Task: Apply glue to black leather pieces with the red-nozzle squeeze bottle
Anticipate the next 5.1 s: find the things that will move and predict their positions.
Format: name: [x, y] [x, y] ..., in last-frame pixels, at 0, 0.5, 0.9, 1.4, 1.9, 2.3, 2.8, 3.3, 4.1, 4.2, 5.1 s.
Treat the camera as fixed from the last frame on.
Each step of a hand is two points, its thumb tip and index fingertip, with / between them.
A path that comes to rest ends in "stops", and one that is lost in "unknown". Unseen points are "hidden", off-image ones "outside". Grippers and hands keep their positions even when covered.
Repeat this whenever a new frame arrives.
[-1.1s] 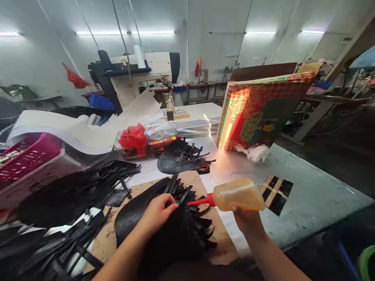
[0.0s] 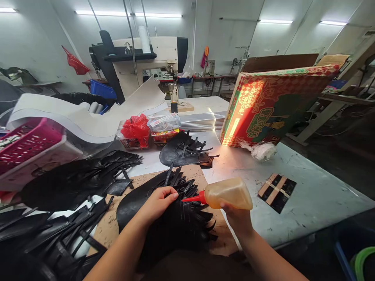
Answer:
red-nozzle glue squeeze bottle: [226, 194] [226, 199] [229, 173] [207, 152] [196, 143] [186, 143] [188, 147] [199, 151] [256, 175] [252, 178] hidden
black leather shoe upper with straps: [163, 212] [163, 213] [167, 211] [169, 206] [172, 208] [172, 208] [172, 210] [172, 209] [156, 206] [153, 203] [174, 152]
left hand: [181, 194]/[175, 201] [181, 195]/[177, 201] [158, 179]/[160, 177] [155, 175]/[157, 179] [156, 181]/[158, 178] [157, 183]/[160, 179] [158, 182]/[160, 178] [158, 182]/[160, 178] [127, 204]/[116, 190] [124, 192]/[120, 183] [169, 176]/[167, 172]
right hand: [219, 200]/[223, 192] [223, 206]/[220, 197] [232, 176]/[224, 170] [208, 151]/[203, 149] [194, 143]/[194, 138] [182, 147]/[186, 140] [184, 149]/[187, 142] [194, 155]/[200, 143] [255, 174]/[249, 173] [252, 175]/[246, 175] unknown

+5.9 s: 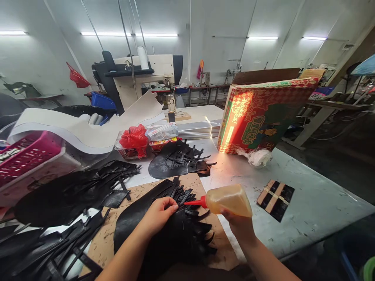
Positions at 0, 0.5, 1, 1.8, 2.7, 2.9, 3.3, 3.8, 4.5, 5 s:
red-nozzle glue squeeze bottle: [227, 201] [225, 201] [229, 206] [203, 158] [189, 155] [191, 157] [199, 161] [209, 164] [236, 175] [247, 183]
black leather shoe upper with straps: [161, 222] [162, 223] [163, 225] [170, 222] [169, 221] [169, 222] [169, 222] [168, 218] [170, 160] [167, 158]
black leather shoe upper with straps: hidden hidden hidden hidden hidden hidden hidden hidden [169, 208] [165, 222]
left hand: [179, 206]/[176, 211] [181, 205]/[177, 210] [178, 206]/[180, 209] [161, 187]/[161, 186] [164, 192]/[165, 183] [164, 192]/[164, 183] [163, 191]/[164, 183] [161, 190]/[162, 182] [158, 149]/[157, 143] [177, 225]/[175, 215]
right hand: [219, 207]/[226, 197] [219, 206]/[220, 199] [229, 210]/[225, 199] [204, 159]/[201, 155] [185, 160]/[190, 151] [187, 161]/[192, 152] [194, 166]/[199, 155] [206, 169]/[211, 158] [237, 175]/[233, 173] [266, 186]/[242, 179]

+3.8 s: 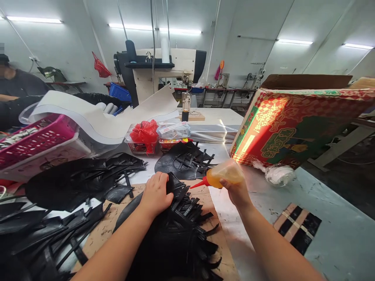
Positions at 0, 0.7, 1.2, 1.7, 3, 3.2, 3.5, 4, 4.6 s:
red-nozzle glue squeeze bottle: [224, 174] [253, 191] [269, 205] [280, 245] [262, 247] [276, 220] [236, 182] [213, 165] [201, 164]
black leather shoe upper with straps: [170, 224] [179, 160] [175, 158] stops
black leather shoe upper with straps: hidden [172, 214] [167, 229] [163, 238] [164, 240] [166, 240] [168, 233] stops
left hand: [166, 192]/[169, 184] [167, 147]/[168, 140] [180, 238]/[180, 225] [189, 230]/[184, 239] [191, 232]/[182, 240] [177, 219]/[178, 222] [171, 205]/[168, 197] [168, 207]/[169, 195] [166, 209]/[170, 198]
right hand: [220, 179]/[227, 167] [257, 192]/[250, 188] [299, 215]/[261, 197] [273, 263]/[269, 230] [261, 259]/[257, 236] [279, 230]/[264, 208] [237, 187]/[229, 176] [212, 169]/[209, 162] [196, 169]/[201, 154]

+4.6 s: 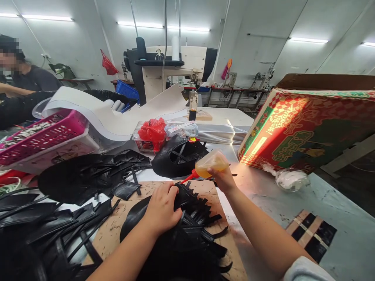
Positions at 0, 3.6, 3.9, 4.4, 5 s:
red-nozzle glue squeeze bottle: [211, 164] [291, 256] [323, 265] [271, 238] [263, 237]
black leather shoe upper with straps: [176, 229] [182, 156] stops
black leather shoe upper with straps: hidden [171, 260] [172, 242] [174, 237] [174, 237]
left hand: [174, 207]/[179, 196] [178, 259]/[184, 241] [199, 243]/[196, 228] [202, 225]/[194, 230] [203, 224]/[194, 229]
right hand: [206, 169]/[211, 154] outside/[289, 250] outside/[306, 243] [260, 251]/[269, 227] [253, 246]/[257, 230]

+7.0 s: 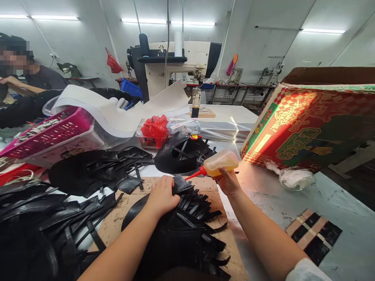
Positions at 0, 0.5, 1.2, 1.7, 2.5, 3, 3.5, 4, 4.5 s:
red-nozzle glue squeeze bottle: [220, 162] [210, 160] [220, 168] [228, 174] hidden hidden [278, 230] [277, 224] [276, 222]
black leather shoe upper with straps: [177, 223] [177, 222] [178, 222] [178, 224] [175, 244] [160, 276] [172, 232] [171, 198] [188, 168]
left hand: [173, 196]/[174, 189] [173, 196]/[177, 189] [173, 195]/[176, 188] [173, 194]/[176, 188] [148, 241]/[136, 218] [123, 242]/[120, 219] [146, 233]/[140, 214] [146, 175]/[136, 169] [151, 157]/[150, 157]
right hand: [219, 166]/[216, 158] [205, 164]/[211, 154] [216, 171]/[221, 161] [222, 178]/[229, 164] unknown

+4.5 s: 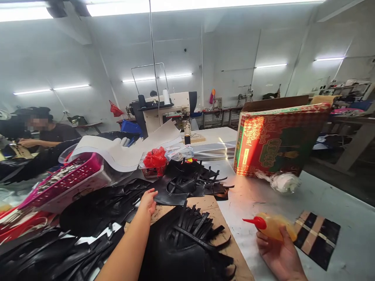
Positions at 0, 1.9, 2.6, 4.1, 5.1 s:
red-nozzle glue squeeze bottle: [275, 226] [257, 234] [264, 214] [203, 180] [233, 190]
black leather shoe upper with straps: [179, 246] [185, 244] [187, 247] [180, 239] [181, 242]
left hand: [157, 184]/[156, 185] [201, 235]/[196, 242] [181, 217]/[183, 216] [180, 221]/[182, 211] [181, 219]/[181, 211]
right hand: [279, 222]/[265, 217] [252, 240]/[249, 232] [269, 218]/[254, 208] [199, 184]/[203, 175] [232, 193]/[235, 186]

